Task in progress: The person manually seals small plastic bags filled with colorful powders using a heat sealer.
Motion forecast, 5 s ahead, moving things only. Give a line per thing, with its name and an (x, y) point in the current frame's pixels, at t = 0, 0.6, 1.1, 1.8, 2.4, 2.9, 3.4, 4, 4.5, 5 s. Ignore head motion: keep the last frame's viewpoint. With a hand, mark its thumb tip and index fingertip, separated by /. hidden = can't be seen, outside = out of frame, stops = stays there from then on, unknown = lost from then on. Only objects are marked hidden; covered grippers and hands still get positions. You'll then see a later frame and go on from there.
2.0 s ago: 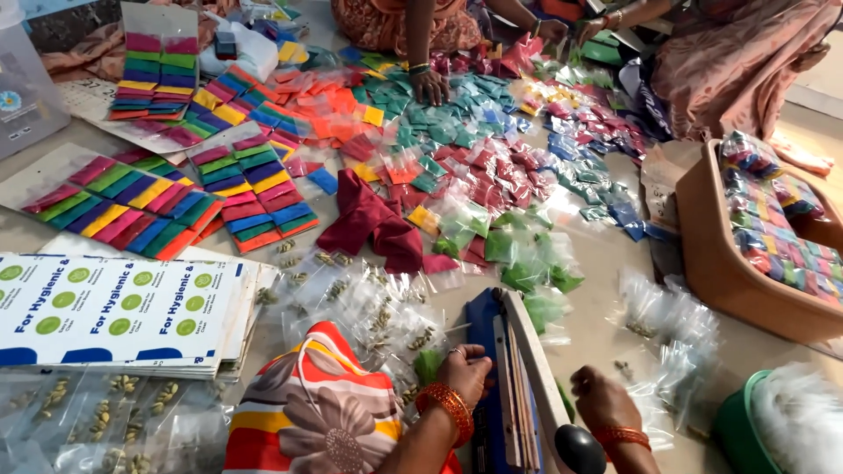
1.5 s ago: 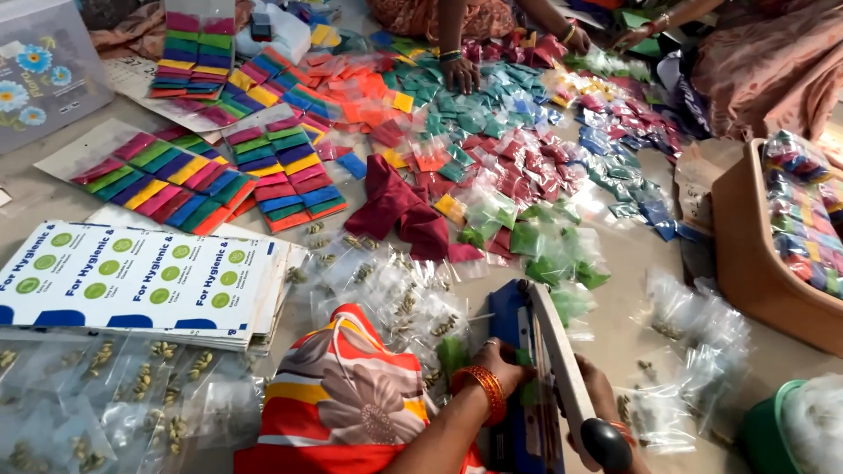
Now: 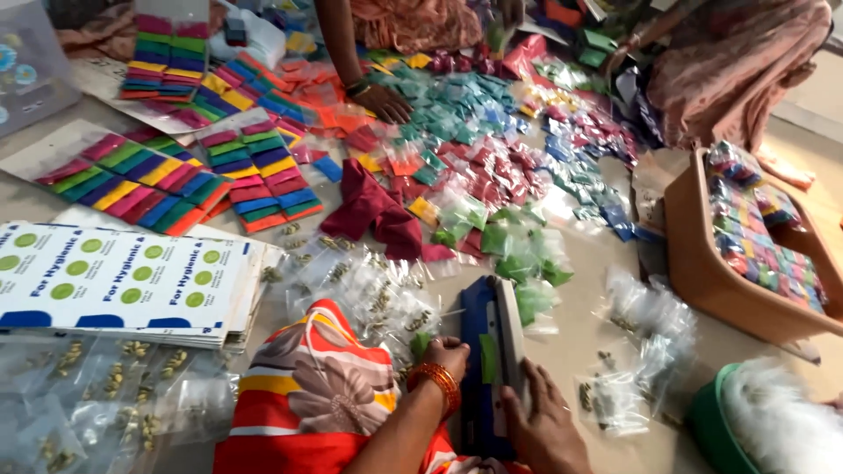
blue heat sealer with lever: (491, 362) (495, 330) stops
green powder packet: (489, 358) (491, 360) (493, 362) (490, 340) (452, 342) (420, 344) stops
green powder packet: (532, 300) (532, 300) (527, 290) (556, 325) (557, 379) (544, 310) (535, 315) (539, 329) (548, 335) (551, 369)
left hand: (467, 345)/(460, 342) (480, 336)/(467, 337) (497, 337)/(480, 337) (505, 349)/(489, 344) (429, 324)/(394, 312) (542, 328)/(551, 312) (539, 333)/(531, 303) (534, 341)/(522, 297) (542, 349)/(544, 312) (464, 320)/(457, 307)
right hand: (514, 388)/(536, 360) (513, 356)/(522, 349) (536, 302)/(558, 309) (569, 335)/(566, 330) (566, 377)/(562, 376) (590, 329)/(584, 321) (594, 330)/(590, 302) (584, 327)/(576, 311) (580, 336)/(583, 322) (562, 363)/(565, 359)

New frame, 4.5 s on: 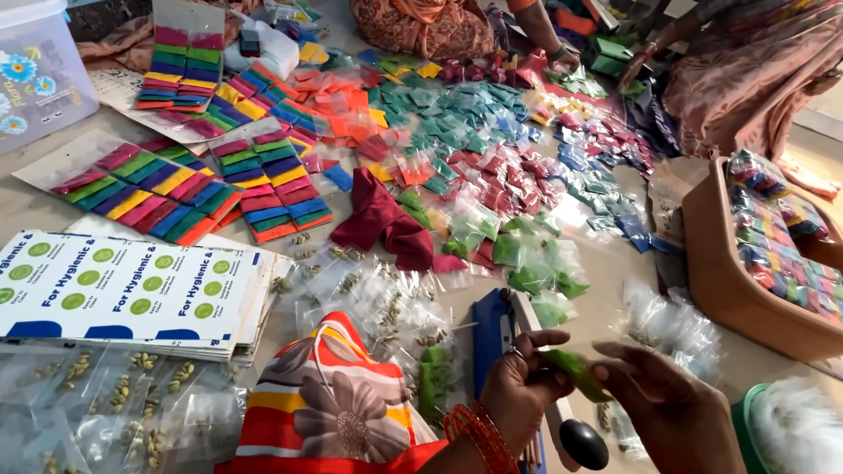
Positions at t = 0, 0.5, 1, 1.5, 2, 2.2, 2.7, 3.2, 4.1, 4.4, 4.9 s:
blue heat sealer with lever: (508, 362) (508, 362) (508, 362) (506, 372) (501, 385) (507, 385) stops
green powder packet: (574, 373) (570, 396) (511, 397) (500, 391) (491, 388) (498, 378) (505, 382) (494, 383) (497, 370) (496, 367) (440, 357)
green powder packet: hidden hidden hidden hidden hidden hidden hidden (538, 311) (542, 300) (551, 319) (552, 382)
left hand: (563, 379)/(564, 339) (476, 341)/(469, 327) (513, 368)/(495, 372) (505, 368)/(486, 367) (476, 367)/(466, 364) (477, 365)/(466, 362) (489, 361)/(480, 359) (485, 359)/(474, 358) (505, 365)/(491, 364) (501, 367)/(492, 366) (443, 353)/(436, 357)
right hand: (604, 367)/(607, 351) (579, 387)/(582, 381) (548, 382)/(540, 377) (530, 404)/(550, 369) (507, 419)/(536, 373) (517, 407)/(548, 372) (553, 405)/(549, 380) (534, 342)/(532, 340) (524, 306)/(544, 309) (566, 327)/(571, 325) (569, 383)/(568, 378)

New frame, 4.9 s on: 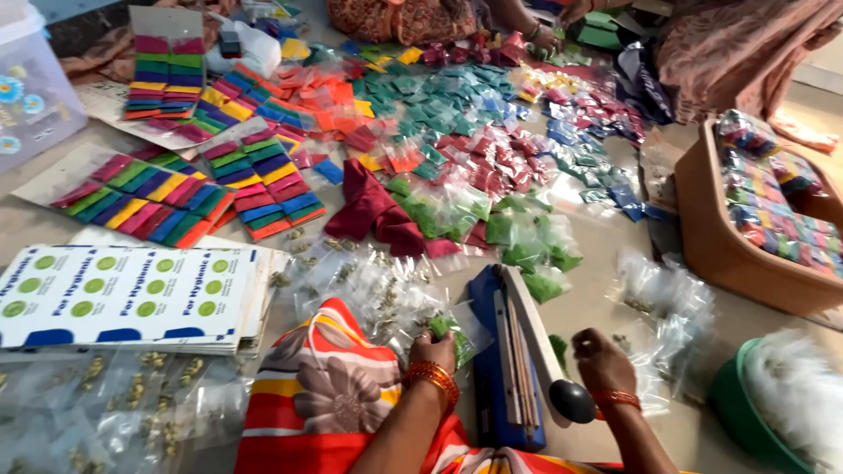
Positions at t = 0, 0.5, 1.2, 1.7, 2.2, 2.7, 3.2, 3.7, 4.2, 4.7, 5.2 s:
green powder packet: (448, 334) (429, 320) (436, 343) stops
green powder packet: (558, 350) (559, 359) (554, 324) (539, 327) (550, 348) (576, 335) (504, 351) (503, 351) (506, 345) (510, 350) (501, 330)
left hand: (450, 330)/(444, 335) (440, 316)/(410, 311) (534, 319)/(539, 311) (524, 321)/(520, 315) (542, 321)/(542, 319) (488, 310)/(481, 310) (511, 341)/(495, 338) (504, 339)/(489, 336) (498, 330)/(491, 337) (505, 336)/(500, 343) (524, 353)/(479, 325)
right hand: (575, 350)/(574, 346) (580, 349)/(579, 347) (619, 311)/(600, 299) (599, 318)/(592, 294) (591, 342)/(580, 336) (607, 333)/(603, 324) (551, 350)/(548, 346) (521, 371)/(543, 327) (527, 364)/(549, 333) (571, 355)/(569, 344) (553, 288)/(569, 285)

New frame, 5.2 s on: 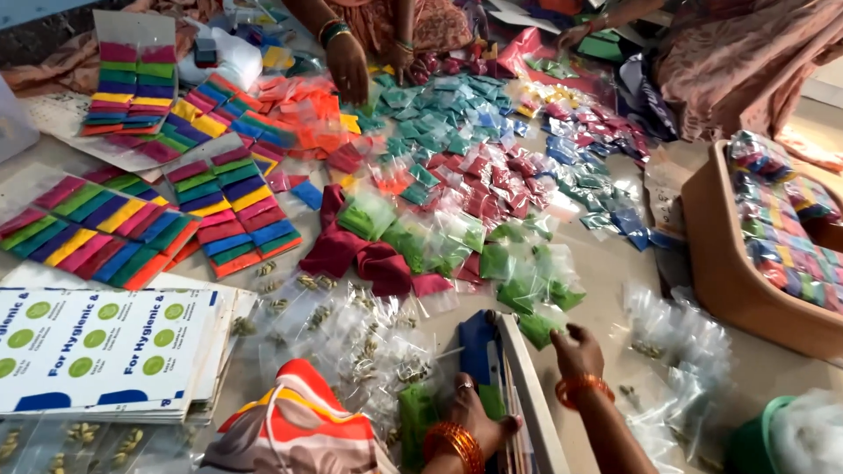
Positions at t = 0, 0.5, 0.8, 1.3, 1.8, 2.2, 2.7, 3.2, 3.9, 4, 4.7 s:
blue heat sealer with lever: (506, 395) (506, 395) (506, 395) (506, 395) (506, 395) (506, 395) (506, 395) (507, 410) (500, 412) (499, 403) (503, 401)
green powder packet: (491, 400) (487, 395) (492, 407) (499, 425) (504, 422) (378, 358) stops
green powder packet: (540, 327) (537, 330) (588, 396) (573, 432) (578, 429) (507, 432) (500, 425) (499, 425) (495, 422) (495, 413) (486, 409)
left hand: (519, 419)/(468, 379) (514, 424)/(466, 377) (501, 405)/(466, 378) (502, 383)/(484, 381) (500, 381)/(490, 383) (498, 384)/(487, 393) (508, 398)/(489, 391) (505, 393)/(487, 390) (497, 404)/(480, 400) (498, 402)/(474, 391) (508, 396)/(463, 364)
right hand: (553, 330)/(570, 326) (550, 338)/(559, 340) (605, 387)/(620, 391) (574, 411)/(583, 403) (593, 401)/(592, 395) (539, 399)/(531, 393) (534, 419)/(536, 402) (532, 440)/(553, 387) (520, 439)/(548, 406) (522, 433)/(549, 399) (548, 326)/(559, 333)

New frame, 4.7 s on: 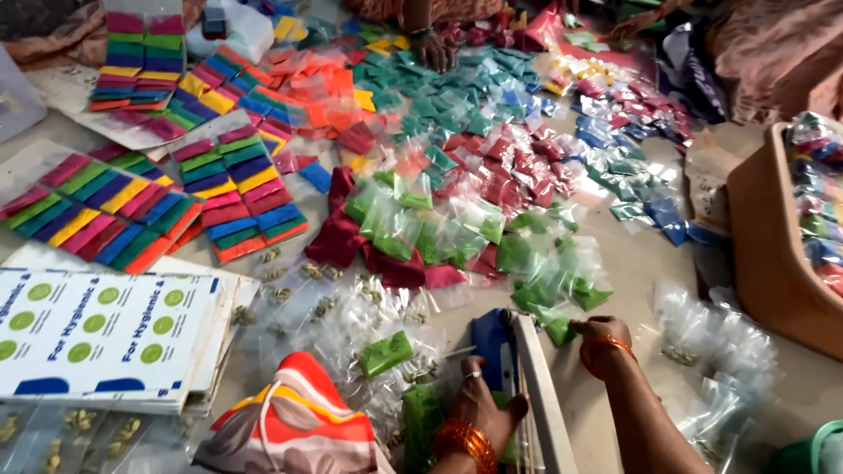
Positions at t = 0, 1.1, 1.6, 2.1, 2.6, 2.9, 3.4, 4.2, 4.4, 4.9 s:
blue heat sealer with lever: (516, 395) (516, 395) (516, 395) (516, 395) (516, 395) (516, 395) (516, 395) (516, 395) (516, 395) (515, 417)
green powder packet: (504, 421) (514, 400) (509, 394) (514, 399) (514, 391) (512, 393) (515, 404) (413, 354) stops
green powder packet: (558, 328) (631, 447) (599, 439) (610, 441) (607, 443) (598, 436) (565, 429) (510, 417) stops
left hand: (527, 401)/(479, 362) (512, 390)/(507, 397) (512, 389)/(505, 397) (517, 392)/(508, 395) (517, 390)/(507, 393) (516, 390)/(509, 393) (521, 387)/(507, 385) (520, 396)/(502, 389) (516, 397)/(500, 391) (512, 389)/(495, 382)
right hand: (573, 321)/(584, 328) (644, 418)/(642, 412) (634, 431)/(637, 415) (619, 418)/(629, 404) (645, 442)/(639, 424) (629, 435)/(626, 442) (606, 420)/(608, 418) (556, 401)/(551, 383) (569, 411)/(571, 386) (540, 463)/(563, 402)

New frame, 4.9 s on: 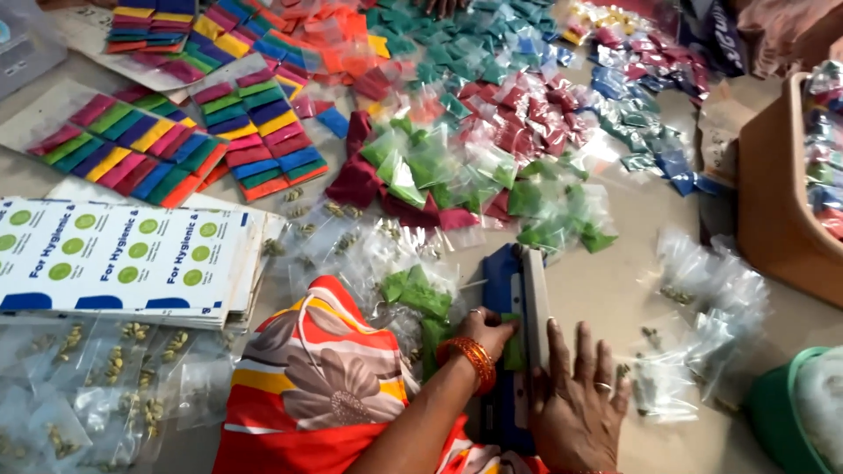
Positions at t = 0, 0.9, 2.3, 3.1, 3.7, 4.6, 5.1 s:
green powder packet: (512, 342) (518, 344) (512, 328) (524, 327) (421, 287) stops
bunch of green powder packets: (564, 220) (564, 220) (579, 268) (598, 280) stops
green powder packet: hidden hidden hidden (581, 311) (588, 318) (519, 325) (516, 337)
left hand: (516, 325)/(500, 322) (487, 296)/(467, 295) (501, 292)/(481, 293) (530, 318)/(506, 312) (461, 302)/(469, 312) (519, 322)/(503, 319) (520, 312)/(500, 314)
right hand: (539, 371)/(561, 321) (560, 278)/(587, 247) (575, 285)/(593, 259) (577, 289)/(578, 292) (606, 320)/(604, 318) (549, 330)/(569, 306) (555, 320)/(546, 315)

